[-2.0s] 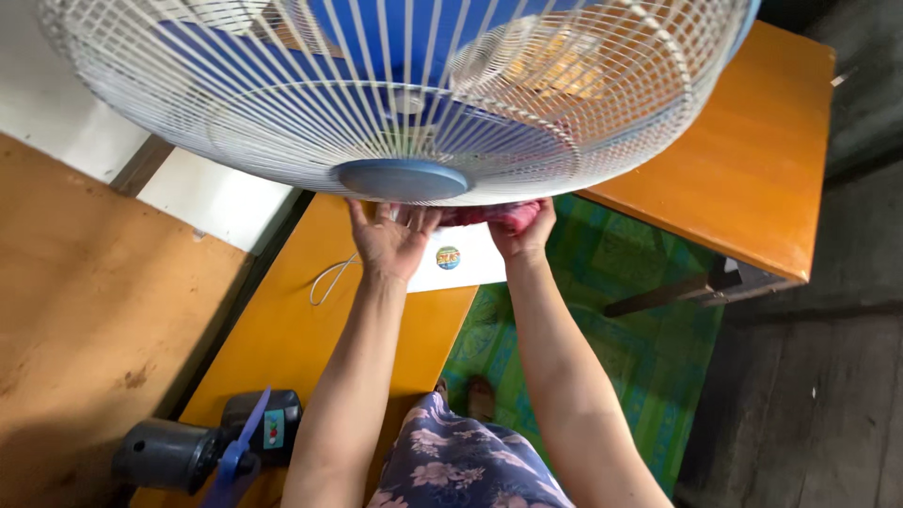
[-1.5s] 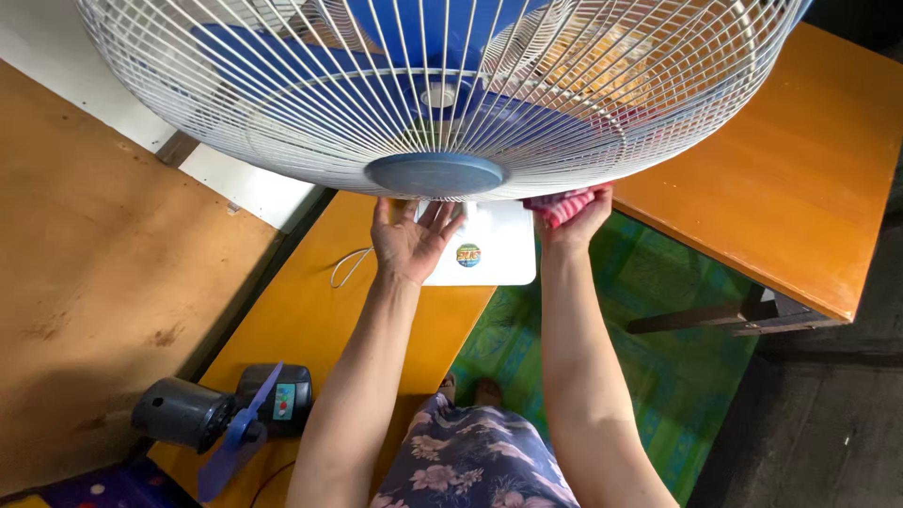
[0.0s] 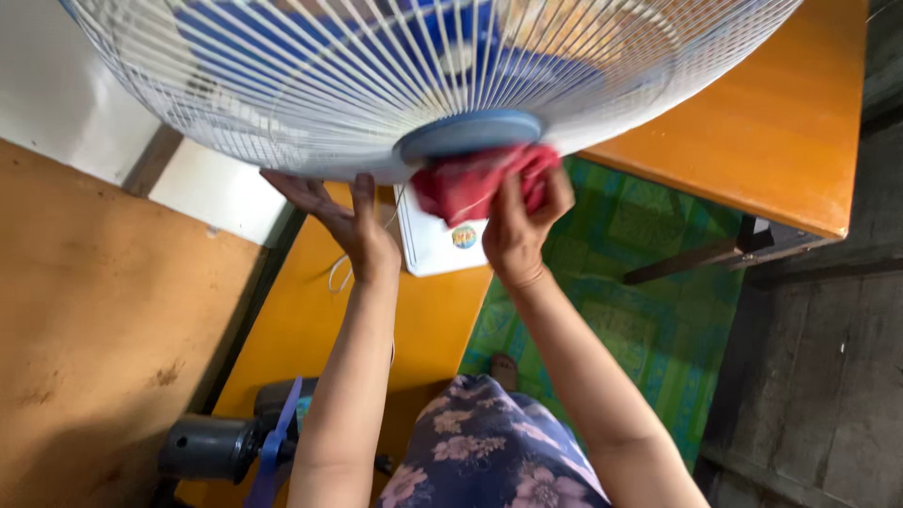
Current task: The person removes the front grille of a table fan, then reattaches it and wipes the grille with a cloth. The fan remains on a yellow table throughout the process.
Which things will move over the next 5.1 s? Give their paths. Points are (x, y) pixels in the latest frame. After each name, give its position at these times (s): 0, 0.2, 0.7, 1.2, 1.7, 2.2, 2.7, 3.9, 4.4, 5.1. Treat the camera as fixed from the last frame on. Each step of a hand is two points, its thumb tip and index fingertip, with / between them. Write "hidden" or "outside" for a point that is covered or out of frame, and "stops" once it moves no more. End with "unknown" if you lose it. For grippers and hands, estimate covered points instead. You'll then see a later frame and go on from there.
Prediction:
white table fan with blue blades: (454, 68) (454, 68) (451, 73) (459, 69) (459, 63) (464, 69) (456, 73) (456, 81) (443, 109) (415, 93)
red checked cloth: (480, 181) (486, 174) (457, 201) (501, 186) (479, 186) (542, 185) (608, 166) (510, 217) (491, 229) (553, 197)
left hand: (364, 175)/(266, 170) (366, 172)/(264, 168) (357, 177)/(265, 175) (362, 179)/(266, 171) (361, 173)/(268, 167) (357, 178)/(269, 166) (349, 171)/(265, 169) (352, 172)/(364, 161) (406, 183)/(402, 175) (238, 190)/(223, 170)
right hand: (499, 187)/(501, 165) (509, 180)/(513, 160) (473, 205)/(462, 189) (506, 183)/(506, 170) (493, 193)/(484, 168) (550, 174)/(571, 157) (646, 148)/(656, 130) (519, 167)/(509, 160) (499, 159)/(494, 152) (620, 131)/(600, 119)

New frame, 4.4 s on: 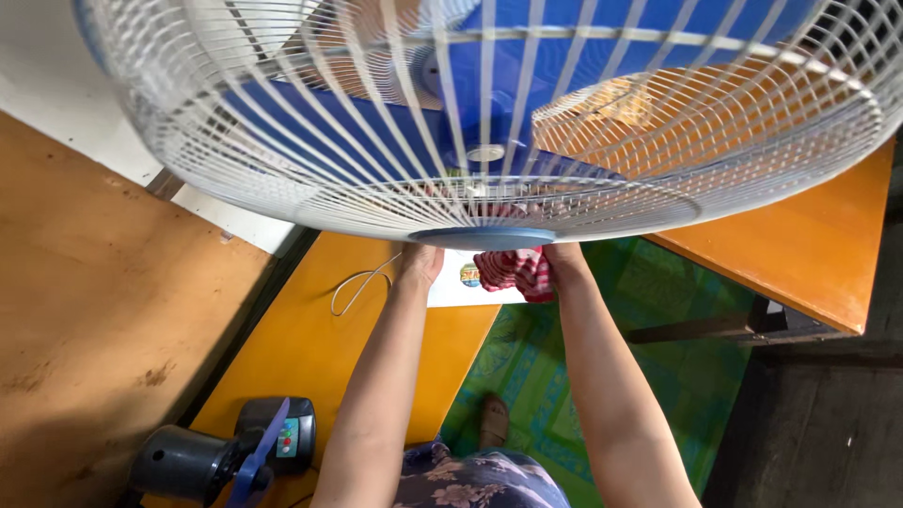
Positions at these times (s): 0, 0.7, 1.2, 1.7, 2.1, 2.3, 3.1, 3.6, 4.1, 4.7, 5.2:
white table fan with blue blades: (484, 150) (467, 134) (514, 108) (565, 104) (623, 78) (609, 76) (575, 83) (565, 66) (643, 39) outside outside
red checked cloth: (516, 271) (580, 248) (722, 170) (641, 201) (636, 171) (688, 140) (720, 151) (720, 151) (720, 151) (638, 177) (685, 188)
left hand: (438, 214)/(434, 205) (287, 208)/(273, 185) (537, 215)/(470, 182) (654, 233)/(663, 192) (672, 217)/(689, 183) (657, 204)/(678, 187) (666, 224)/(696, 204) (672, 232)/(687, 224) (746, 87)/(763, 16) (837, 12)/outside outside
right hand: (534, 205)/(529, 197) (655, 194)/(636, 180) (739, 171)/(726, 144) (656, 196)/(647, 166) (664, 162)/(669, 149) (680, 131)/(704, 108) (713, 167)/(710, 142) (774, 126)/(786, 95) (686, 110)/(691, 88) (605, 196)/(615, 173) (634, 160)/(633, 155)

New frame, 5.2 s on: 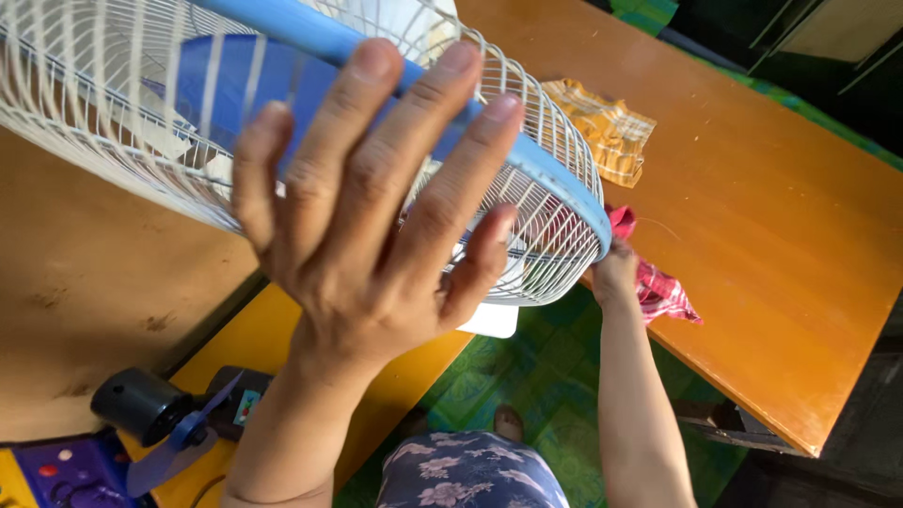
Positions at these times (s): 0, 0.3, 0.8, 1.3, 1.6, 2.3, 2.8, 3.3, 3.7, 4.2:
white table fan with blue blades: (332, 141) (331, 140) (322, 160) (302, 166) (308, 152) (298, 152) (340, 155) (347, 161) (326, 161) (313, 166)
red checked cloth: (643, 271) (651, 233) (593, 288) (590, 307) (569, 298) (567, 317) (563, 314) (574, 311) (576, 310) (556, 310)
left hand: (491, 205)/(499, 104) (499, 200)/(500, 121) (513, 193)/(539, 122) (479, 165)/(496, 132) (479, 155)/(499, 120) (495, 154)/(510, 120) (504, 159)/(518, 127) (508, 157)/(508, 132) (517, 169)/(513, 159) (507, 167)/(510, 153)
right hand: (595, 233)/(594, 227) (709, 211)/(734, 207) (608, 204)/(640, 169) (624, 210)/(648, 223) (584, 188)/(631, 197) (600, 194)/(636, 206) (590, 192)/(625, 204) (597, 197)/(627, 207) (595, 199)/(625, 212) (573, 198)/(615, 210)

